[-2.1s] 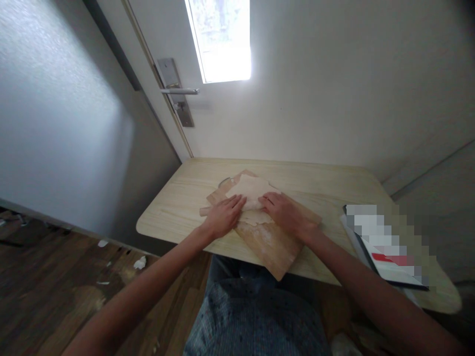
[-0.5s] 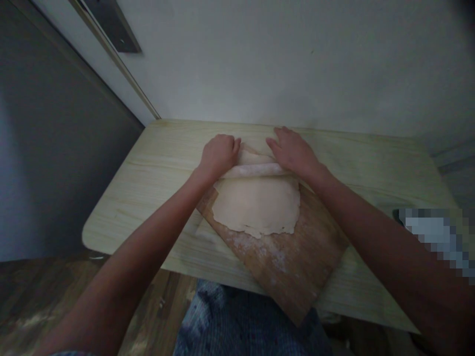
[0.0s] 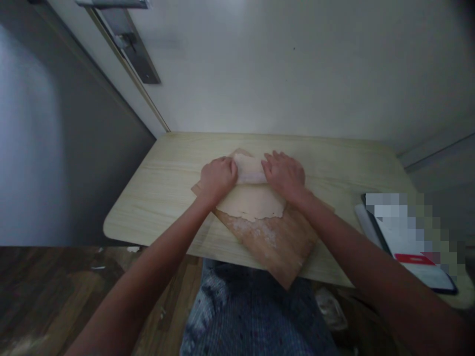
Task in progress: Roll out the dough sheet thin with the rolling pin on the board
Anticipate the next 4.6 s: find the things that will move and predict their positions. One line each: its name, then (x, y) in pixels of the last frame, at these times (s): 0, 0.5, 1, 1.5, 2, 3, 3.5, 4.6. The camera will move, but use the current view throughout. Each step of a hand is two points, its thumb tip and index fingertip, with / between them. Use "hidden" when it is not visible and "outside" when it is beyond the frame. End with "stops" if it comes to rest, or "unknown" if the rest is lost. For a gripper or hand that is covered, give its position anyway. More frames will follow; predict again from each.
wooden rolling pin: (252, 178) (254, 196) (254, 189) (251, 174) (251, 170) (253, 188) (255, 181) (252, 168)
left hand: (234, 162)/(232, 167) (238, 197)/(235, 185) (239, 185)/(234, 172) (239, 154)/(234, 149) (240, 146)/(234, 157) (253, 184)/(246, 168) (252, 168)/(249, 159) (249, 150)/(247, 156)
right hand: (263, 162)/(265, 157) (270, 200)/(268, 183) (266, 186)/(267, 171) (259, 154)/(262, 148) (260, 149)/(263, 151) (256, 183)/(257, 175) (256, 168)/(254, 159) (256, 150)/(255, 154)

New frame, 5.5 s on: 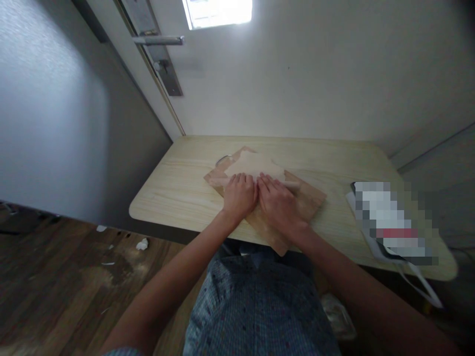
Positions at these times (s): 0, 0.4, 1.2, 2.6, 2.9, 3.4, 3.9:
wooden rolling pin: (255, 184) (256, 181) (256, 166) (255, 175) (256, 182) stops
left hand: (256, 183)/(251, 184) (254, 178)/(252, 178) (252, 146)/(251, 146) (254, 170)/(251, 171) (253, 187)/(252, 177) (252, 184)/(254, 175) (253, 180)/(255, 177)
right hand: (262, 191)/(257, 179) (262, 185)/(256, 174) (258, 147)/(256, 150) (258, 173)/(255, 169) (264, 190)/(256, 178) (262, 184)/(254, 175) (259, 180)/(253, 175)

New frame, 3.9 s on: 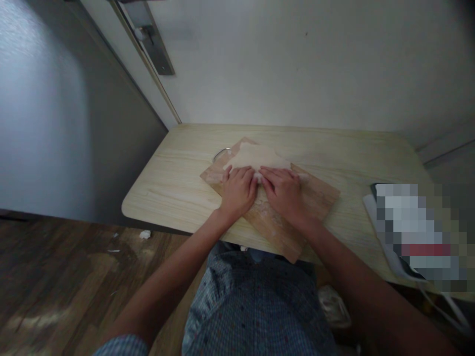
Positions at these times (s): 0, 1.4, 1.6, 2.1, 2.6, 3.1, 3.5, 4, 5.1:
wooden rolling pin: (258, 178) (258, 183) (258, 183) (260, 180) (261, 170) (259, 161) (259, 158) (258, 159) (259, 186)
left hand: (256, 179)/(258, 175) (258, 184)/(258, 183) (258, 186)/(258, 183) (258, 178)/(256, 174) (257, 157)/(255, 154) (253, 139)/(252, 139) (253, 134)/(251, 138) (251, 140)/(250, 143) (247, 191)/(250, 180)
right hand: (263, 179)/(256, 172) (265, 188)/(257, 179) (265, 188)/(257, 179) (265, 179)/(257, 171) (261, 158)/(259, 152) (258, 140)/(259, 146) (258, 138)/(259, 143) (261, 142)/(259, 136) (272, 194)/(266, 181)

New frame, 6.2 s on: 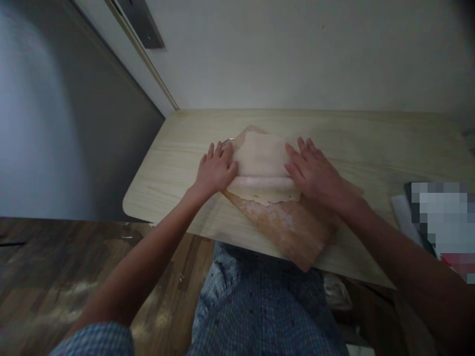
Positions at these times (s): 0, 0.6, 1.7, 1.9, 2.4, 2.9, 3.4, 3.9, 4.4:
wooden rolling pin: (261, 183) (264, 198) (263, 191) (263, 185) (264, 178) (265, 188) (265, 202) (268, 220) (266, 221)
left hand: (235, 163)/(232, 145) (233, 186)/(233, 167) (236, 172)/(234, 154) (239, 163)/(235, 146) (244, 151)/(237, 136) (251, 168)/(242, 146) (249, 193)/(242, 169) (246, 225)/(244, 198) (272, 210)/(280, 179)
right hand: (287, 166)/(286, 147) (289, 191)/(285, 170) (286, 179)/(286, 161) (281, 167)/(286, 150) (279, 154)/(283, 140) (279, 172)/(276, 155) (280, 199)/(276, 177) (285, 228)/(282, 212) (286, 229)/(282, 215)

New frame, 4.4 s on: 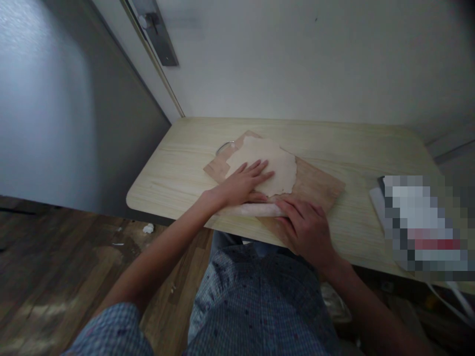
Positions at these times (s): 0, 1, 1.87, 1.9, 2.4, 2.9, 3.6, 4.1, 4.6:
wooden rolling pin: (261, 210) (262, 210) (263, 211) (263, 211) (261, 213) (260, 213) (259, 213) (268, 209) (270, 187)
left hand: (267, 201)/(273, 174) (265, 202)/(278, 183) (265, 200)/(269, 199) (265, 200)/(269, 199) (265, 199)/(267, 198) (262, 199)/(264, 198) (264, 203)/(260, 200) (245, 213)/(251, 196) (254, 189)/(252, 174)
right hand: (279, 216)/(275, 204) (278, 216)/(274, 205) (279, 216)/(273, 205) (279, 216)/(273, 205) (278, 216)/(273, 206) (278, 216)/(274, 207) (279, 216)/(272, 207) (288, 213)/(282, 205) (289, 184)/(286, 174)

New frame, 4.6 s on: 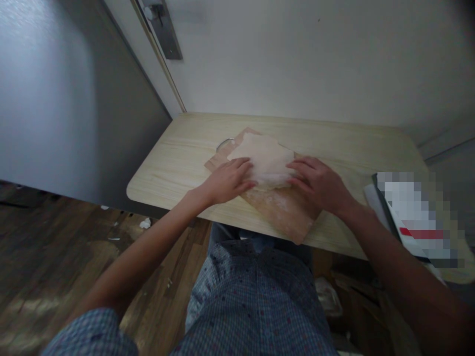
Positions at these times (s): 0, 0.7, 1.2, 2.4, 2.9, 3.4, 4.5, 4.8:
wooden rolling pin: (269, 181) (273, 194) (277, 204) (271, 182) (269, 178) (265, 162) (266, 190) (262, 166)
left hand: (254, 182)/(253, 168) (257, 175)/(249, 158) (250, 202)/(251, 178) (254, 171)/(249, 156) (253, 164)/(247, 151) (251, 137)/(245, 135) (254, 189)/(248, 175) (255, 141)/(248, 147)
right hand: (289, 178)/(286, 169) (292, 175)/(291, 157) (300, 200)/(299, 179) unknown

